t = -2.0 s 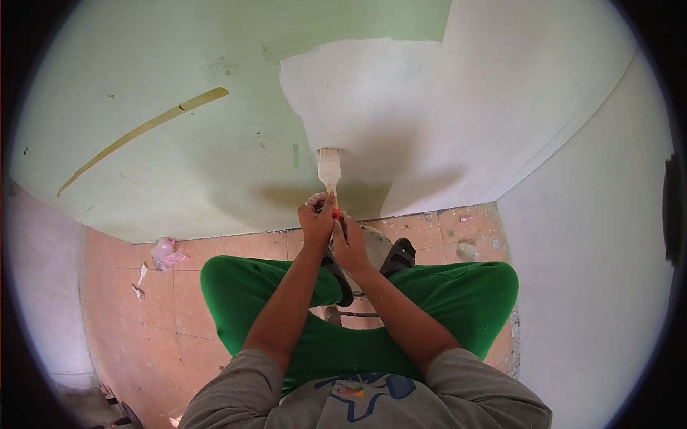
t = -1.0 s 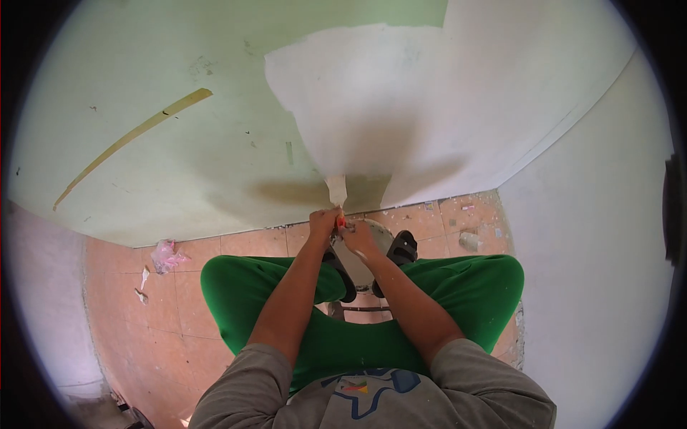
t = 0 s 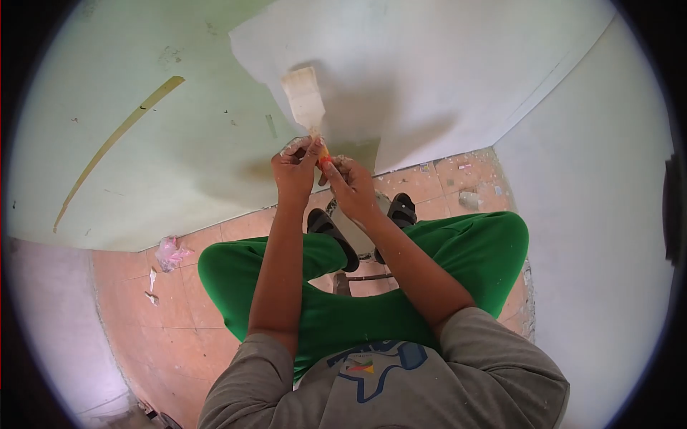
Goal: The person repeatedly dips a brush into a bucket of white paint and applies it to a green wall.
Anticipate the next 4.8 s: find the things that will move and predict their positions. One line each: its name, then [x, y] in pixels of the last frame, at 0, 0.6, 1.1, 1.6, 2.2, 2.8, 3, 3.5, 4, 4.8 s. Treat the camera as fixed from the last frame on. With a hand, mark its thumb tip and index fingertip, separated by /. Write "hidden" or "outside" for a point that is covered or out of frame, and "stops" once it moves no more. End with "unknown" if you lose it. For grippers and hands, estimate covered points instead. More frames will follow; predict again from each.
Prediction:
paintbrush with red and yellow handle: [311, 118] [330, 164] [343, 168] [344, 171] [332, 151] [347, 129] [356, 133] [367, 171] [378, 101] [397, 40]
left hand: [317, 142]/[319, 146] [334, 172]/[334, 178] [342, 178]/[343, 183] [307, 195]/[309, 194] [311, 200]/[312, 200] [315, 203]/[314, 202] [314, 208]/[309, 206] [312, 209]/[308, 209] [317, 211]/[315, 210] [319, 210]/[318, 211]
right hand: [327, 167]/[323, 166] [335, 191]/[336, 198] [340, 185]/[337, 192] [344, 181]/[338, 181] [335, 157]/[330, 158] [353, 148]/[343, 147] [363, 146]/[356, 153] [368, 175]/[366, 182] [385, 126]/[375, 131] [394, 83]/[400, 59]

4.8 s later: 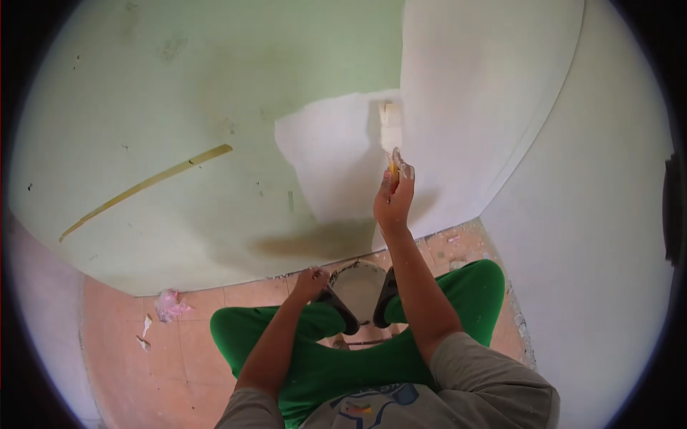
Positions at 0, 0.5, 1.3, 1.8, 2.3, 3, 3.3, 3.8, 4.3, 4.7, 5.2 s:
paintbrush with red and yellow handle: [392, 139] [397, 142] [369, 272] [362, 287] [359, 286] [370, 261] [366, 256] [359, 259] [331, 242] [281, 188] [276, 164]
left hand: [327, 273]/[326, 275] [327, 276]/[325, 277] [326, 284]/[321, 286] [336, 281]/[328, 280] [336, 284]/[328, 285] [332, 270]/[330, 274] [347, 272]/[347, 278] [362, 264]/[361, 269] [335, 249]/[337, 248] [283, 198]/[289, 196] [276, 175]/[281, 174]
right hand: [390, 171]/[394, 153] [402, 176]/[402, 156] [379, 275]/[383, 276] [363, 286]/[364, 291] [361, 281]/[362, 286] [395, 271]/[386, 271] [378, 280]/[370, 271] [366, 280]/[363, 275] [370, 263]/[373, 259] stops

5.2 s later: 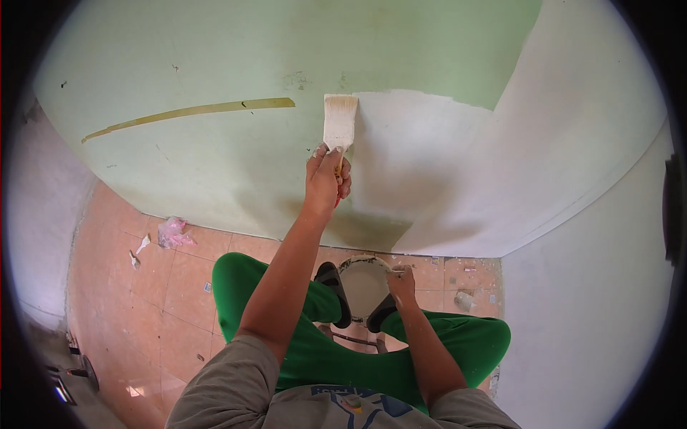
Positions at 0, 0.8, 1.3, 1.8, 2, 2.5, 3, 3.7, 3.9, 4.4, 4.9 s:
paintbrush with red and yellow handle: [339, 139] [336, 145] [337, 146] [338, 147] [336, 153] [335, 155] [335, 145] [335, 135] [338, 158] [338, 137] [332, 176]
left hand: [336, 151]/[341, 152] [336, 156]/[339, 159] [336, 159]/[339, 162] [336, 160]/[339, 163] [335, 166]/[338, 170] [334, 166]/[338, 168] [334, 158]/[336, 165] [335, 150]/[338, 154] [336, 168]/[339, 172] [335, 151]/[339, 160] [327, 187]/[337, 190]

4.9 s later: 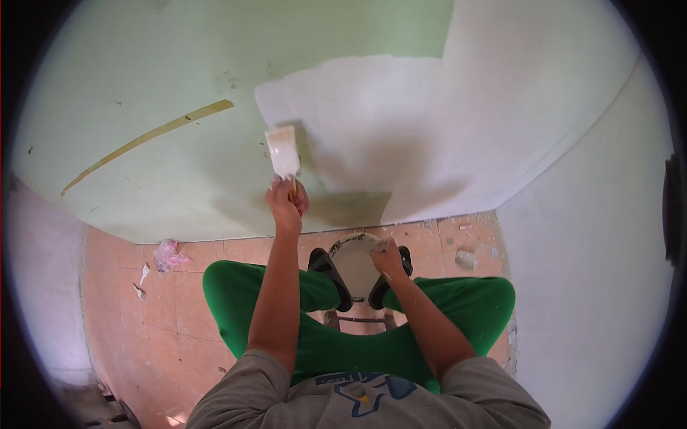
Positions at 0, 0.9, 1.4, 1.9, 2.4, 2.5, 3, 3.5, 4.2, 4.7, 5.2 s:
paintbrush with red and yellow handle: [287, 165] [307, 192] [286, 210] [131, 347] [189, 342] [196, 337] [211, 376] [298, 379] [196, 362] [157, 259] [198, 300]
dark plastic stool: [360, 320] [360, 320] [360, 320] [360, 320] [360, 320] [360, 320] [360, 320] [355, 329] [349, 341] [320, 314] hidden
left hand: [284, 177]/[296, 177] [286, 197]/[310, 207] [271, 215]/[292, 223] [125, 356]/[141, 346] [180, 347]/[196, 353] [186, 344]/[203, 350] [203, 386]/[228, 399] [282, 402]/[301, 394] [183, 376]/[208, 374] [151, 273]/[160, 267] [194, 315]/[200, 302]
right hand: [371, 250]/[380, 243] [371, 248]/[378, 242] [373, 248]/[376, 242] [420, 313]/[419, 303] [448, 304]/[451, 290] [457, 304]/[460, 289] [478, 359]/[481, 350] [350, 388]/[334, 374] [347, 332]/[357, 332] [316, 311]/[321, 313] [275, 261]/[279, 264]

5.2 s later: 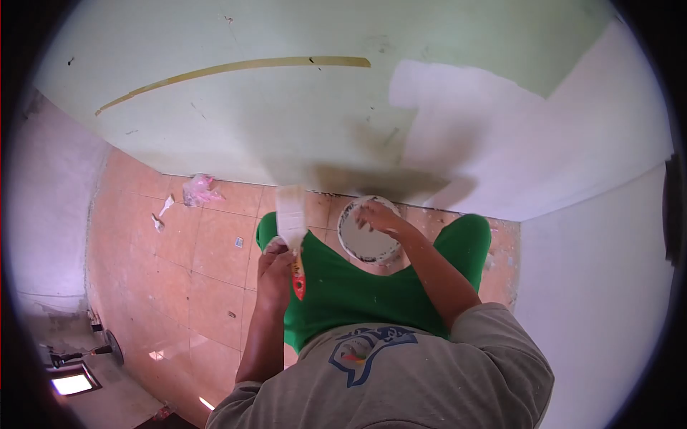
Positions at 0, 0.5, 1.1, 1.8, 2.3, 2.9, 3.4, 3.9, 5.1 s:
paintbrush with red and yellow handle: [293, 236] [382, 249] [385, 209] [389, 211] [376, 203] [397, 167] [401, 140] [397, 135] [396, 145]
left hand: [287, 250]/[293, 238] [390, 276]/[388, 269] [345, 127]/[353, 131] [364, 155]/[351, 148] [374, 155]/[358, 153] [333, 185]/[321, 196] [358, 182]/[355, 190] [366, 191]/[360, 195] [361, 196]/[355, 198]
right hand: [355, 213]/[354, 216] [392, 281]/[382, 272] [395, 213]/[393, 210] [368, 217]/[370, 213] [378, 202]/[383, 203] [424, 179]/[419, 181] [413, 172]/[407, 170] [398, 162]/[392, 158] [393, 168]/[388, 164]

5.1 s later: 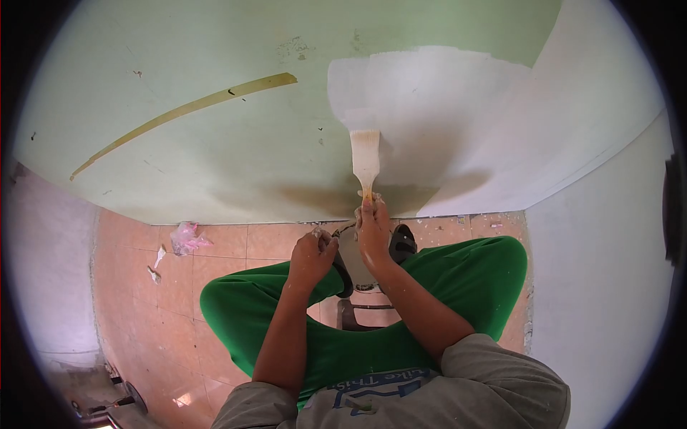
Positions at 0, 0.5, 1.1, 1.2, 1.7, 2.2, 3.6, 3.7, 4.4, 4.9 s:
paintbrush with red and yellow handle: [366, 169] [369, 151] [361, 184] [365, 176] [363, 161] [368, 182] [364, 171] [366, 172] [373, 161] [366, 158]
right hand: [367, 200]/[361, 195] [372, 187]/[363, 182] [365, 209]/[355, 210] [368, 205]/[357, 205] [365, 189]/[358, 188] [375, 215]/[368, 212] [364, 204]/[369, 182] [367, 204]/[370, 179] [375, 201]/[381, 175] [362, 202]/[368, 166]

